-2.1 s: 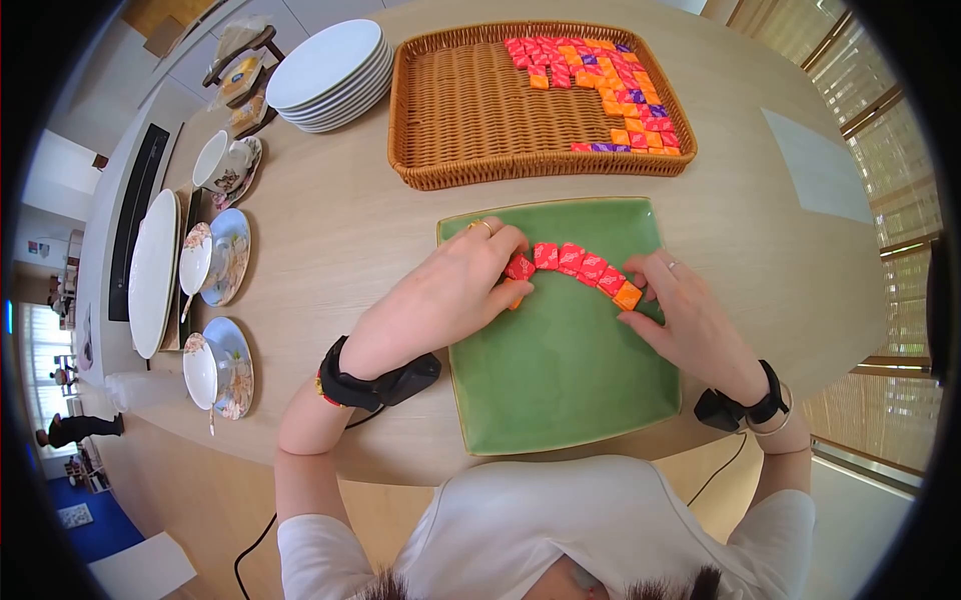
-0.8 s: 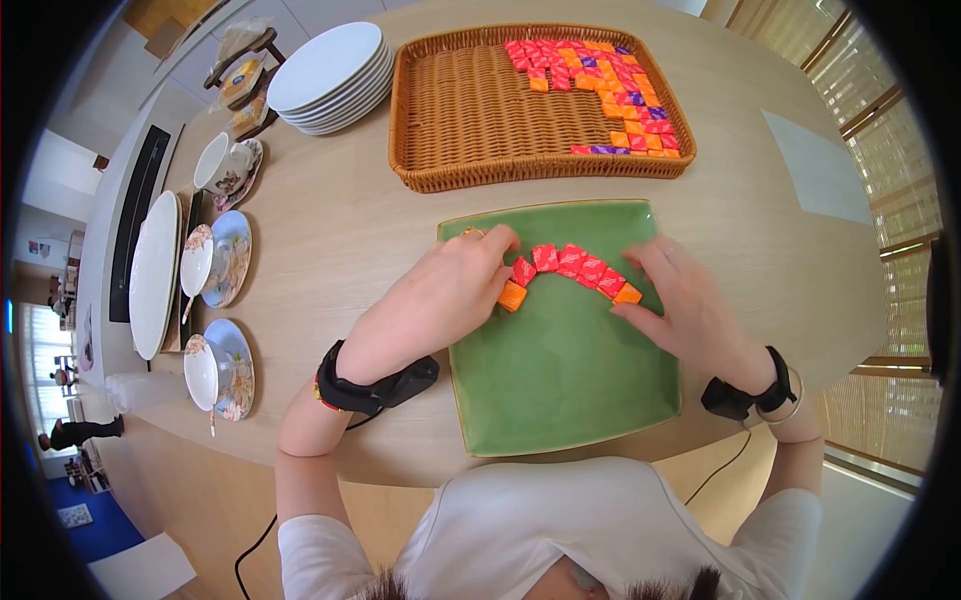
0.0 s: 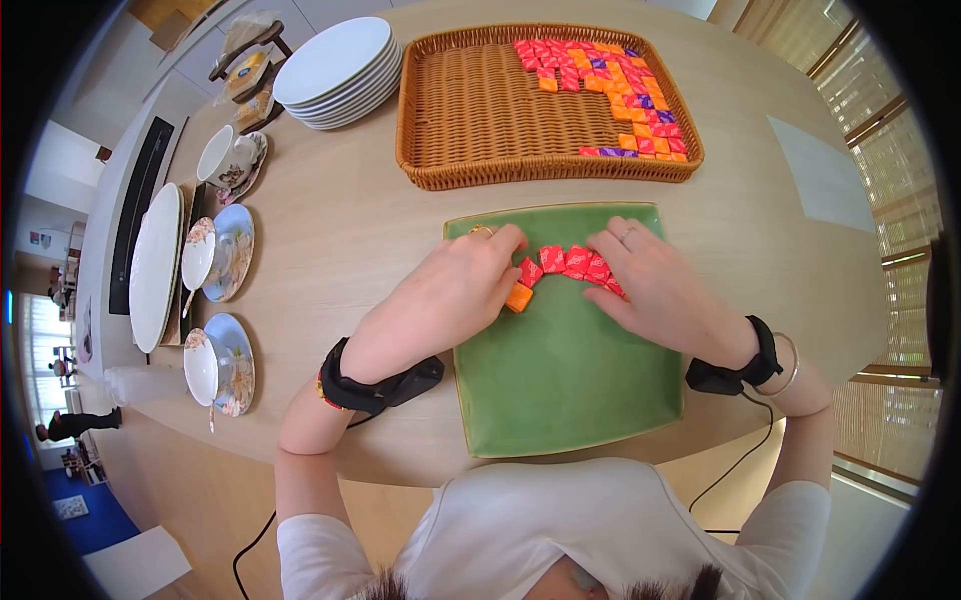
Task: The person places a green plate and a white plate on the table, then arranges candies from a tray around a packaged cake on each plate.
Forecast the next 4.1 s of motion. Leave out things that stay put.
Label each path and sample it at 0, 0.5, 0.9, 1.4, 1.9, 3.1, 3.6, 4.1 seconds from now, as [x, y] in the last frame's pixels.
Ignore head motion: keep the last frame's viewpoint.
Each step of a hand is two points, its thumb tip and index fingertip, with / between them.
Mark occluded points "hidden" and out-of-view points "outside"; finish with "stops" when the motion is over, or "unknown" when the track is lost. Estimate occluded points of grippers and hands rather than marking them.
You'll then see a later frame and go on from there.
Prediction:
right hand: [599, 286]/[602, 254] [584, 278]/[592, 254] [582, 271]/[592, 248] [580, 272]/[589, 252] [578, 275]/[583, 246] [634, 324]/[640, 258] [634, 322]/[632, 260] [633, 320]/[628, 261]

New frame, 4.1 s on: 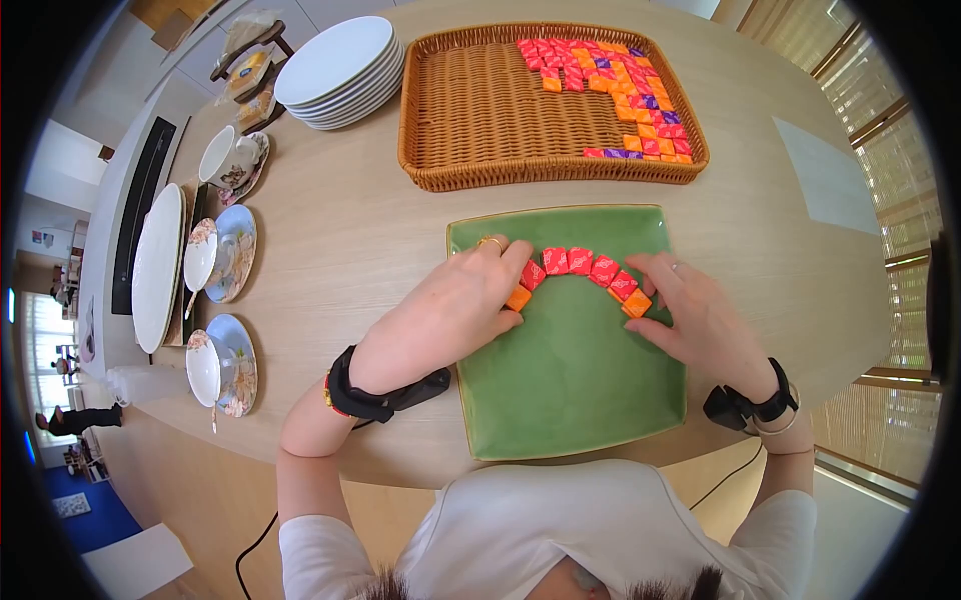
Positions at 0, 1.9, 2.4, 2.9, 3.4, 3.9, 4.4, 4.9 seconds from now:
purple wrapped candy: [614, 153] [614, 153] [614, 153] [614, 153] [614, 153] [624, 141] [634, 130] [585, 391]
orange wrapped candy: [632, 142] [632, 142] [632, 142] [632, 142] [622, 134] [607, 139] [644, 110] [594, 378]
left hand: [511, 317]/[525, 257] [516, 318]/[526, 258] [515, 318]/[525, 258] [547, 323]/[520, 251] [548, 322]/[523, 251] [546, 322]/[521, 250] [533, 303]/[511, 242] [496, 295]/[505, 259]
right hand: [636, 324]/[632, 265] [639, 314]/[638, 260] [639, 311]/[644, 254] [633, 135]/[626, 121] [621, 143]/[620, 131] [614, 160]/[614, 144] [638, 140]/[642, 129] [593, 396]/[598, 384]

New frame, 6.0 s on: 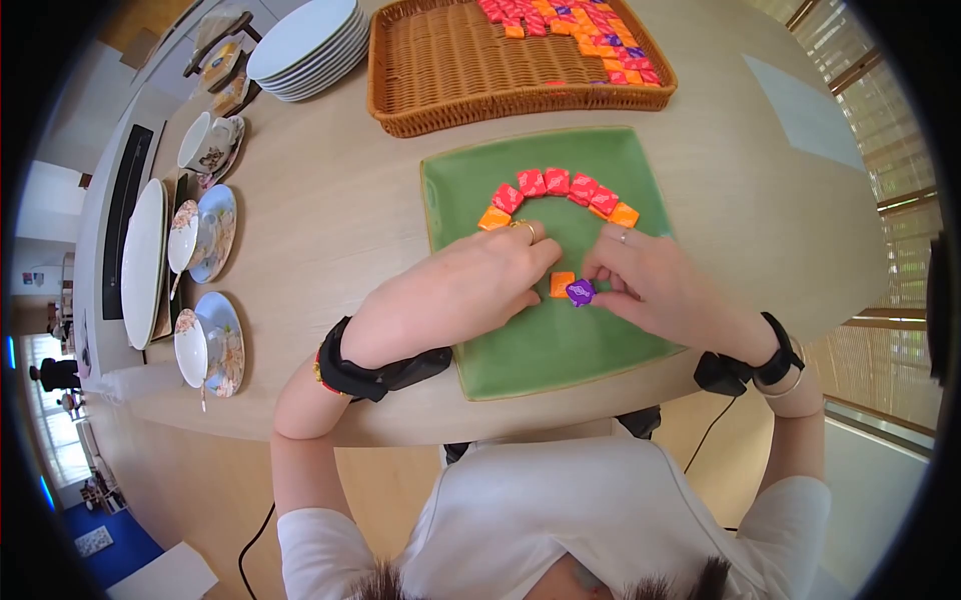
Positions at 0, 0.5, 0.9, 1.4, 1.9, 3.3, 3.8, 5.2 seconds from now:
purple wrapped candy: [580, 292] [577, 294] [567, 282] [551, 288] [507, 295] [479, 265] [482, 265] [483, 244]
left hand: [526, 304]/[547, 264] [531, 301]/[540, 270] [527, 301]/[536, 270] [443, 216]/[463, 187] [454, 263]/[468, 232] [459, 285]/[464, 236] [477, 284]/[454, 257] [474, 263]/[454, 240]
right hand: [599, 301]/[601, 278] [583, 305]/[588, 273] [578, 302]/[583, 273] [569, 290]/[572, 273] [544, 307]/[544, 278] [661, 241]/[653, 206] [666, 237]/[657, 206] [636, 240]/[631, 193]

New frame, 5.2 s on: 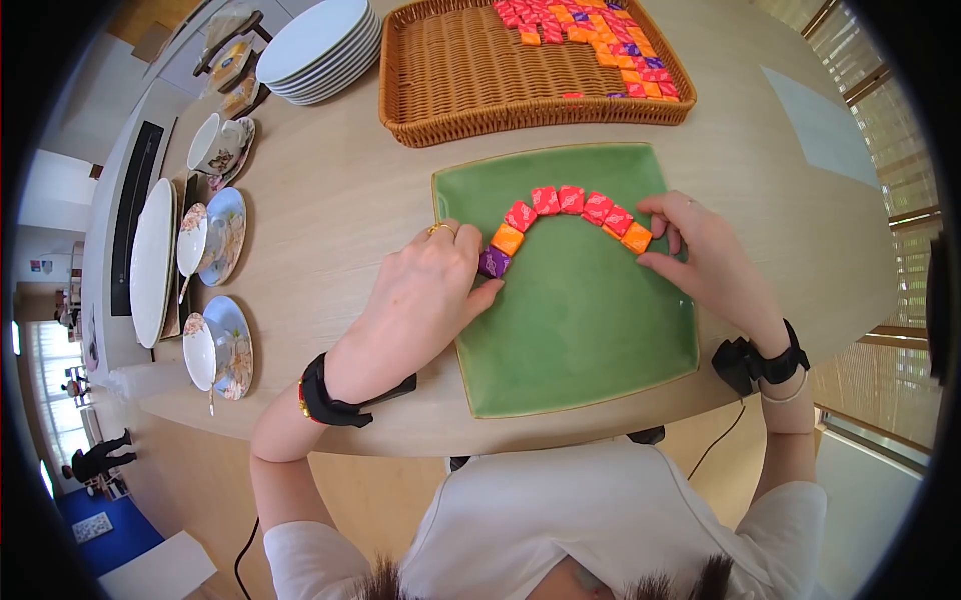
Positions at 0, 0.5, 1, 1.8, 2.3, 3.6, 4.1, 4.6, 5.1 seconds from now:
right hand: [649, 262]/[646, 214] [632, 253]/[635, 212] [622, 233]/[623, 188] [627, 253]/[614, 193] [642, 263]/[628, 198] [638, 264]/[624, 194] [638, 255]/[634, 198] [621, 240]/[601, 195] [674, 200]/[665, 172]

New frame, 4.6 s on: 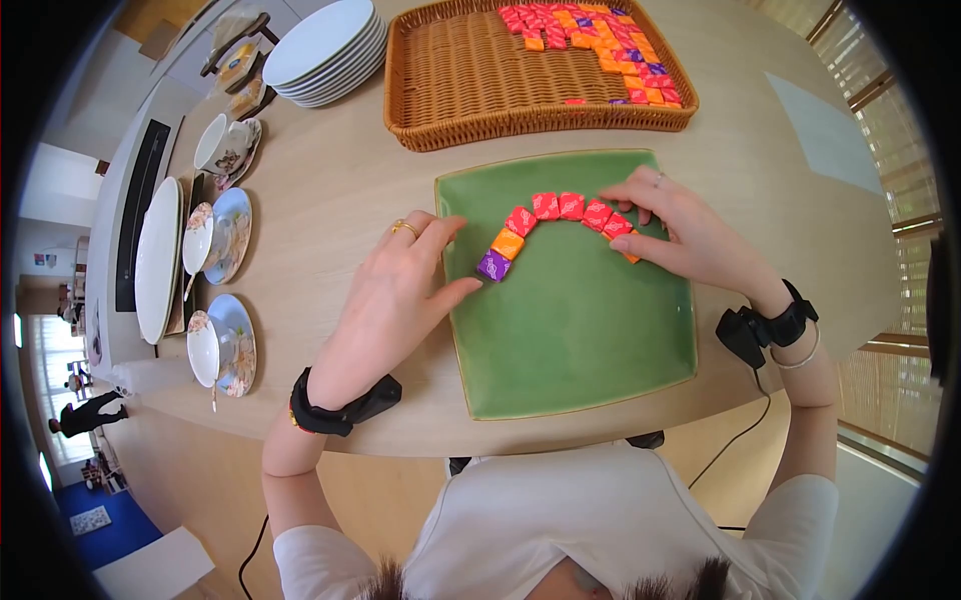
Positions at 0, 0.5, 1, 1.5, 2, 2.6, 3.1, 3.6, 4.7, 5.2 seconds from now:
green square plate: [563, 282] [563, 282] [564, 270] [563, 262] stops
purple wrapped candy: [494, 265] [494, 265] [494, 265] [494, 265] [487, 239] stops
orange wrapped candy: [628, 67] [628, 67] [628, 67] [628, 67] [628, 67] [628, 67] [623, 66] [620, 65] [640, 48] [662, 254]
left hand: [461, 282]/[455, 225] [430, 258]/[423, 213] [443, 245]/[441, 210] [443, 229]/[428, 180] [486, 262]/[480, 212] [491, 262]/[474, 205] [460, 224]/[465, 201] unknown
right hand: [622, 245]/[602, 201] [674, 206]/[666, 178] [669, 213]/[657, 178] [674, 205]/[671, 164] [653, 228]/[652, 177] [669, 135]/[668, 97] [629, 75]/[633, 67] [621, 70]/[631, 62] [636, 55]/[644, 47] [663, 264]/[682, 242]

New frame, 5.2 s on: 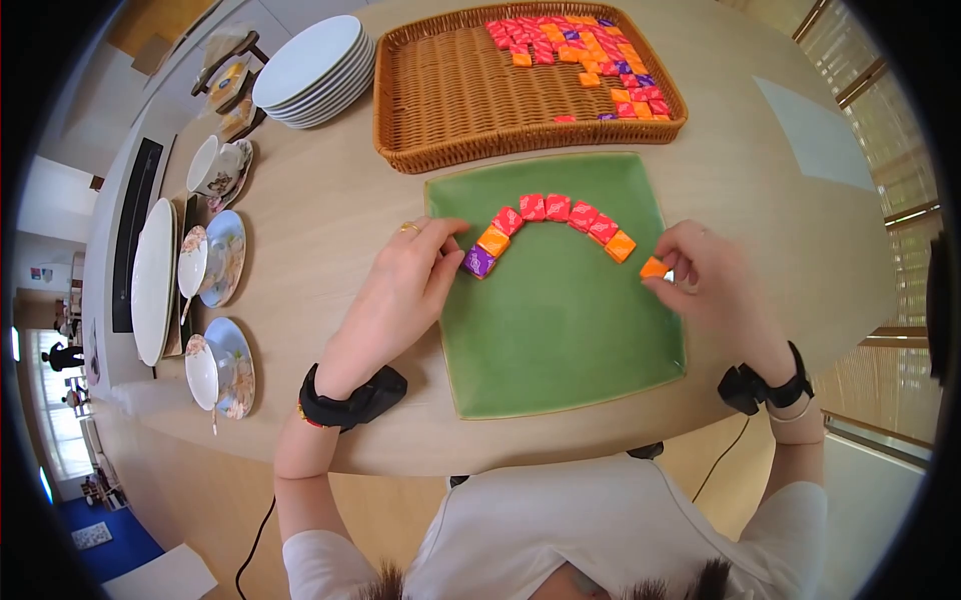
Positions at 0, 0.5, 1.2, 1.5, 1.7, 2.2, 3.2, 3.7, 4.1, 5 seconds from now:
orange wrapped candy: [653, 270] [638, 264] [635, 265] [635, 265] [637, 264] [533, 215] [517, 209] stops
orange wrapped candy: [589, 78] [589, 78] [589, 78] [589, 78] [589, 78] [589, 78] [589, 78] [588, 72] [576, 37] [653, 174]
right hand: [655, 280]/[672, 257] [638, 282]/[651, 257] [636, 284]/[647, 255] [635, 284]/[645, 255] [638, 282]/[647, 256] [551, 223]/[542, 198] [589, 29]/[580, 17] [592, 76]/[588, 58] [578, 37]/[579, 25] [663, 185]/[654, 161]

